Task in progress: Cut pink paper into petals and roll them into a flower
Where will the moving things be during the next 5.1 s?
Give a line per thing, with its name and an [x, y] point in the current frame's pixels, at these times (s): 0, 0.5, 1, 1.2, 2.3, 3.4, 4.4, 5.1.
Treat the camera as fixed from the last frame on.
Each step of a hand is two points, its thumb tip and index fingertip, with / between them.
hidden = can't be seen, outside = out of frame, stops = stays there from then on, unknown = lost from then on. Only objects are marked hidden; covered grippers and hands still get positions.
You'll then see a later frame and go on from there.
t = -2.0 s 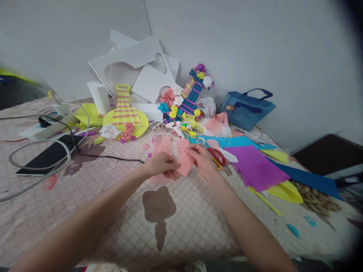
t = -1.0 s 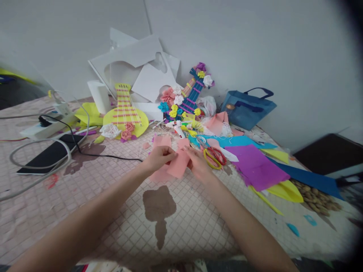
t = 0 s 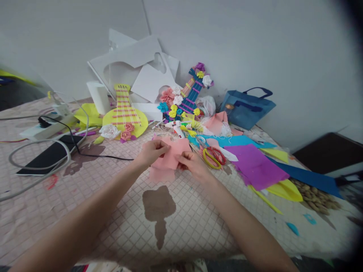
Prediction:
small folded pink paper: [170, 156] [168, 155] [171, 155] [173, 157] [179, 150] [175, 157] [166, 158] [163, 156]
left hand: [172, 147]/[167, 152] [170, 144]/[165, 149] [172, 147]/[167, 152] [174, 150]/[169, 154] [168, 138]/[172, 148] [175, 148]/[170, 153] [174, 153]/[168, 144] [168, 142]/[164, 143]
right hand: [176, 155]/[179, 162] [171, 161]/[178, 166] [178, 152]/[182, 157] [183, 149]/[184, 153] [182, 150]/[186, 157] [185, 147]/[184, 154] [170, 162]/[176, 165] [171, 161]/[174, 164]

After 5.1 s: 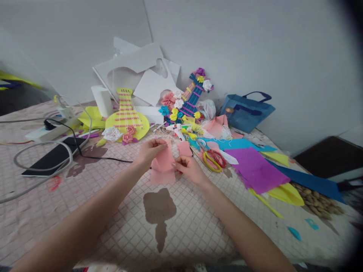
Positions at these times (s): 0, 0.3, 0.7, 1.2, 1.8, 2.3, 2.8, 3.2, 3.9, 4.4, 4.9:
small folded pink paper: [164, 158] [165, 160] [168, 163] [172, 157] [175, 151] [171, 147] [169, 146] [165, 142] [157, 133] stops
red and yellow scissors: [212, 158] [212, 158] [212, 158] [212, 158] [212, 158] [212, 158] [210, 156] [210, 153] [174, 163] [166, 169] [166, 169]
left hand: [169, 145]/[165, 145] [171, 147]/[168, 147] [175, 153]/[171, 149] [170, 143]/[168, 145] [173, 150]/[166, 140] [170, 148]/[169, 147] [169, 143]/[168, 144] [164, 141]/[163, 141] [157, 135]/[155, 132] stops
right hand: [172, 163]/[175, 166] [172, 163]/[174, 163] [173, 162]/[176, 165] [177, 156]/[180, 161] [180, 154]/[182, 157] [203, 151]/[206, 153] [207, 158]/[213, 158] [208, 154]/[214, 154] [187, 161]/[168, 175] [182, 163]/[163, 187] [182, 163]/[161, 185]

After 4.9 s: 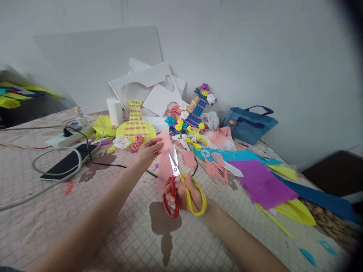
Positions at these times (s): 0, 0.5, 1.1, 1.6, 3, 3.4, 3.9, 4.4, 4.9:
small folded pink paper: [164, 142] [169, 143] [171, 145] [170, 145] [172, 146] [172, 146] [172, 147] stops
red and yellow scissors: [180, 179] [182, 176] [183, 176] [183, 175] stops
left hand: [164, 144]/[161, 141] [167, 146]/[166, 142] [169, 147]/[168, 142] [169, 148]/[168, 143] [170, 149]/[170, 144] [170, 148]/[170, 144] [171, 150]/[171, 144] stops
right hand: [189, 173]/[168, 194] [191, 170]/[170, 190] [194, 169]/[170, 189] [195, 168]/[175, 188] [194, 169]/[176, 188] [194, 169]/[177, 189] [194, 170]/[175, 188] [196, 168]/[177, 186] [197, 170]/[179, 187]

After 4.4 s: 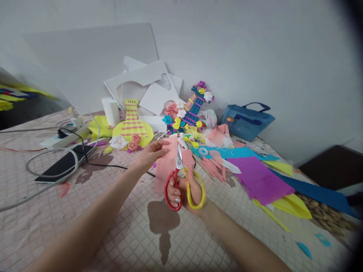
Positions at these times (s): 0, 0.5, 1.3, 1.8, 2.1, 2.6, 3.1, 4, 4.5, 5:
small folded pink paper: [170, 147] [171, 148] [173, 149] [174, 150] [175, 152] [175, 153] [186, 159] stops
long pink paper strip: [164, 168] [164, 168] [164, 168] [164, 168] [164, 168] [164, 168] [164, 168] [164, 168] [166, 169] [164, 178]
red and yellow scissors: [181, 171] [181, 172] [183, 169] [183, 169] [185, 168] [185, 168] [207, 157] [210, 166] [214, 166] [214, 166]
left hand: [169, 150]/[169, 145] [169, 150]/[169, 144] [172, 153]/[172, 147] [171, 154]/[172, 147] [172, 156]/[173, 149] [171, 156]/[173, 149] [181, 158]/[182, 154] [159, 160]/[158, 160] [157, 157]/[155, 152] [160, 160]/[158, 154]
right hand: [193, 166]/[174, 185] [194, 168]/[176, 186] [193, 165]/[176, 183] [194, 165]/[177, 182] [193, 163]/[178, 181] [194, 163]/[180, 180] [200, 156]/[204, 163] [207, 160]/[206, 158] [175, 184]/[171, 185] [172, 193]/[172, 194]

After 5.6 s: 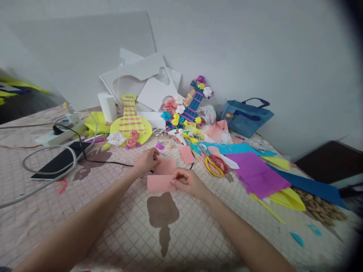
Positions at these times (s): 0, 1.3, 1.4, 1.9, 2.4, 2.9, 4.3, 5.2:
long pink paper strip: [162, 176] [174, 165] [175, 164] [176, 167] [178, 170] [177, 170] [175, 172] [174, 172]
left hand: [158, 161]/[159, 158] [165, 146]/[171, 153] [172, 156]/[173, 155] [175, 160]/[173, 160] [177, 162]/[174, 166] [177, 164]/[173, 166] [174, 158]/[169, 162] [173, 158]/[169, 162]
right hand: [172, 183]/[173, 184] [186, 162]/[187, 165] [185, 162]/[186, 165] [185, 162]/[188, 155] [187, 160]/[189, 168] [188, 159]/[190, 168] [187, 161]/[188, 169] [186, 161]/[187, 168]

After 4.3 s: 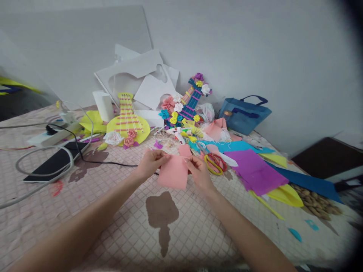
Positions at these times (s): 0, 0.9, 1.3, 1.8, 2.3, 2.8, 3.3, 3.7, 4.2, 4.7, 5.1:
long pink paper strip: [174, 172] [173, 172] [173, 172] [173, 171] [172, 172] [172, 174] [171, 193] [174, 177] [174, 172] [171, 174] [172, 174]
left hand: [172, 157]/[167, 161] [171, 156]/[168, 161] [172, 156]/[168, 161] [172, 156]/[167, 162] [174, 164]/[170, 164] [173, 165]/[168, 166] [177, 180]/[166, 180] [173, 177]/[170, 176] [169, 172]/[163, 171] [166, 175]/[161, 173] [166, 174]/[160, 173]
right hand: [186, 160]/[187, 167] [185, 160]/[186, 166] [185, 160]/[185, 166] [184, 160]/[185, 166] [185, 158]/[184, 165] [182, 163]/[182, 165] [175, 176]/[179, 178] [182, 164]/[185, 168] [183, 163]/[187, 167] [181, 167]/[185, 170] [180, 168]/[186, 171]

